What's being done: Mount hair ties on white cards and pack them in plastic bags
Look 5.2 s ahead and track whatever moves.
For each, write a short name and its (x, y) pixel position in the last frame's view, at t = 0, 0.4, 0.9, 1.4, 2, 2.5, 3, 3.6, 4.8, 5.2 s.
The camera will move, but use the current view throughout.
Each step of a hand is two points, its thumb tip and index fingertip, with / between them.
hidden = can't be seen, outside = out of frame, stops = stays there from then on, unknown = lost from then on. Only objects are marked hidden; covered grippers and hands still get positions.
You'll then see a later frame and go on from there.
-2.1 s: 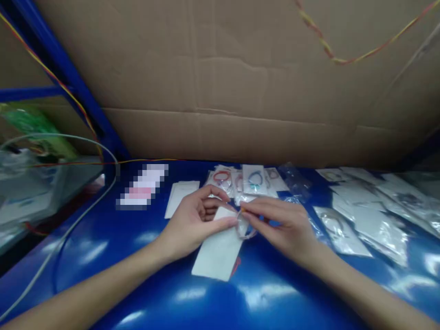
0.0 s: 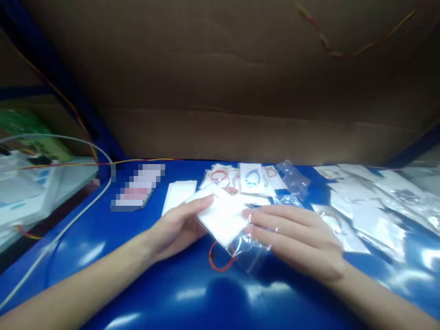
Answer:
white card in clear plastic bag: (223, 216) (217, 208) (218, 202) (219, 204) (217, 202) (212, 200) (214, 203) (208, 188) (221, 202) (219, 202)
pink hair tie with orange bead: (237, 240) (240, 247) (246, 225) (245, 224) (244, 224) (239, 232) (238, 228) (223, 210) (221, 199) (217, 196)
left hand: (217, 195)/(234, 193) (220, 200)/(230, 187) (222, 196)/(232, 190) (226, 200)/(236, 196) (223, 196)/(232, 194) (232, 208)/(231, 214) (235, 211)/(237, 220) (229, 205)/(224, 215) (227, 197)/(233, 214) (220, 189)/(231, 203)
right hand: (264, 240)/(245, 234) (242, 231)/(233, 225) (242, 214)/(236, 204) (245, 215)/(246, 208) (249, 217)/(233, 210) (246, 226)/(233, 213) (247, 229)/(230, 219) (229, 263)/(221, 212) (227, 260)/(221, 208) (226, 267)/(221, 207)

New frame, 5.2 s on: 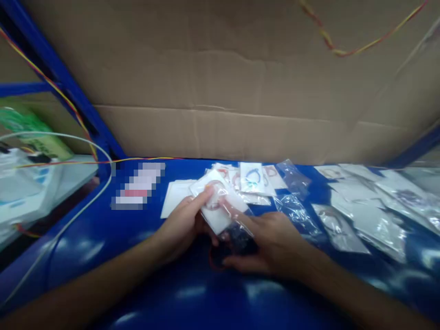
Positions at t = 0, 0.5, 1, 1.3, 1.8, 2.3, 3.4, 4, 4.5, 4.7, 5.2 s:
white card in clear plastic bag: (219, 202) (226, 195) (229, 210) (227, 214) (236, 236) (234, 227) (232, 224) (230, 224) (222, 205) (219, 202) (228, 174)
pink hair tie with orange bead: (216, 195) (226, 193) (230, 211) (229, 216) (237, 236) (235, 228) (232, 225) (230, 224) (222, 205) (219, 201) (229, 175)
left hand: (219, 188)/(230, 203) (214, 185)/(231, 192) (232, 220)/(222, 208) (236, 226)/(232, 198) (228, 203)/(229, 210) (226, 204)/(214, 188) (226, 198)/(224, 202) (228, 202)/(238, 199) (214, 186)/(220, 178) (211, 182)/(214, 174) (201, 177)/(200, 165)
right hand: (225, 266)/(221, 207) (254, 194)/(244, 190) (254, 191)/(257, 185) (246, 202)/(251, 178) (244, 209)/(243, 185) (245, 203)/(243, 193) (239, 207)/(236, 211) (239, 208)/(236, 215) (235, 217)/(233, 227) (237, 213)/(242, 231) (249, 196)/(248, 209)

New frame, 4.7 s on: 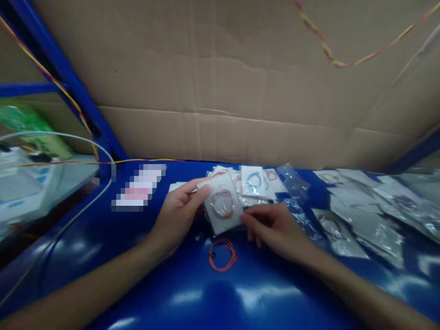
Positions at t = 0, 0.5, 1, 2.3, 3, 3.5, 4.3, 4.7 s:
white card in clear plastic bag: (222, 204) (230, 178) (250, 176) (246, 173) stops
pink hair tie with orange bead: (222, 204) (231, 178) (250, 174) stops
white card: (175, 188) (175, 188) (175, 188) (179, 202) (180, 194) (177, 181) (236, 219) (236, 218)
clear plastic bag: hidden hidden (301, 226) (300, 234) (300, 251) (286, 205) (260, 188) (260, 198)
left hand: (215, 185)/(217, 177) (205, 179)/(203, 168) (221, 199)/(221, 191) (187, 194)/(189, 196) (178, 207)/(191, 194) (177, 184)/(187, 180) (214, 225)/(242, 221) (216, 228)/(244, 217)
right hand: (240, 216)/(244, 234) (252, 199)/(250, 212) (267, 185)/(270, 197) (291, 214)/(288, 212) (289, 217)/(290, 217) (278, 193)/(281, 179) (262, 196)/(269, 181) (261, 207)/(250, 217)

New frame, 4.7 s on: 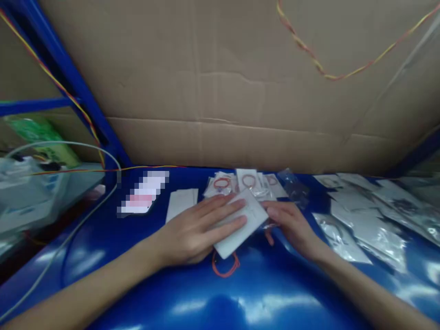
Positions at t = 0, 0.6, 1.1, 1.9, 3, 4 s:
white card: (239, 223) (234, 221) (223, 201) (245, 213) (244, 205) (220, 236)
clear plastic bag: (261, 204) (239, 221) (232, 200) (237, 220) (235, 213) (220, 236)
left hand: (219, 234)/(246, 222) (226, 224)/(229, 223) (217, 198)/(222, 196) (216, 195)/(223, 214) (230, 220)/(231, 214) (233, 214)/(232, 214)
right hand: (262, 212)/(251, 222) (255, 218)/(246, 222) (260, 252)/(242, 208) (265, 208)/(269, 214) (263, 201)/(261, 199) (245, 233)/(237, 216)

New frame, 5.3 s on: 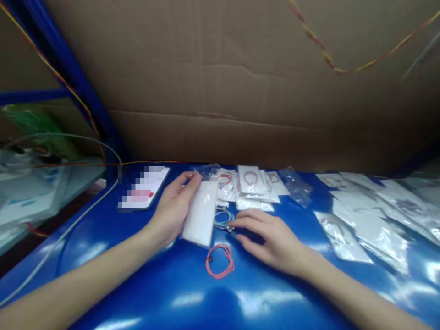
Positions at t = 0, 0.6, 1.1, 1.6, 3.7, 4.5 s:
white card: (201, 213) (203, 218) (207, 225) (217, 254) stops
clear plastic bag: (203, 207) (204, 213) (207, 221) (218, 251) stops
gray-blue hair tie with charm: (224, 219) (229, 221) (251, 204) (249, 203) (236, 221) (237, 221)
left hand: (206, 177)/(202, 180) (210, 181)/(206, 185) (216, 186)/(213, 189) (234, 218)/(235, 217) (240, 232)/(239, 223) (240, 229)/(239, 219)
right hand: (242, 238)/(229, 226) (241, 232)/(236, 231) (262, 195)/(261, 203) (263, 200)/(263, 204) (242, 231)/(241, 228) (243, 233)/(239, 219)

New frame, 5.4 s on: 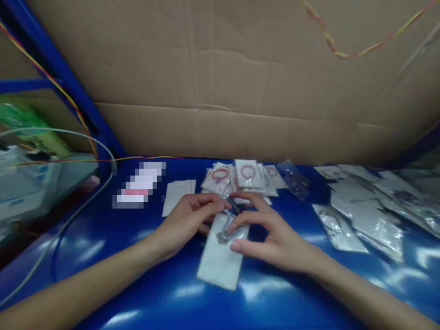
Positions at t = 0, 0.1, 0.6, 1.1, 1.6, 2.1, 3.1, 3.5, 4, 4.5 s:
white card: (223, 251) (225, 252) (229, 254) (226, 252) (227, 255) (228, 260) (231, 239) (228, 240) (237, 245) (233, 243)
clear plastic bag: (223, 247) (225, 248) (229, 251) (227, 249) (227, 252) (228, 258) (231, 236) (228, 238) (237, 242) (233, 240)
gray-blue hair tie with charm: (228, 229) (229, 229) (238, 225) (236, 226) (235, 235) (235, 241) (233, 223) (231, 224) (238, 225) (237, 226)
right hand: (232, 250)/(230, 237) (232, 247)/(232, 235) (239, 217)/(236, 217) (243, 217)/(241, 225) (239, 227)/(236, 231) (236, 239)/(228, 232) (239, 214)/(245, 218) (238, 215)/(236, 209) (248, 212)/(243, 206) (255, 214)/(244, 212)

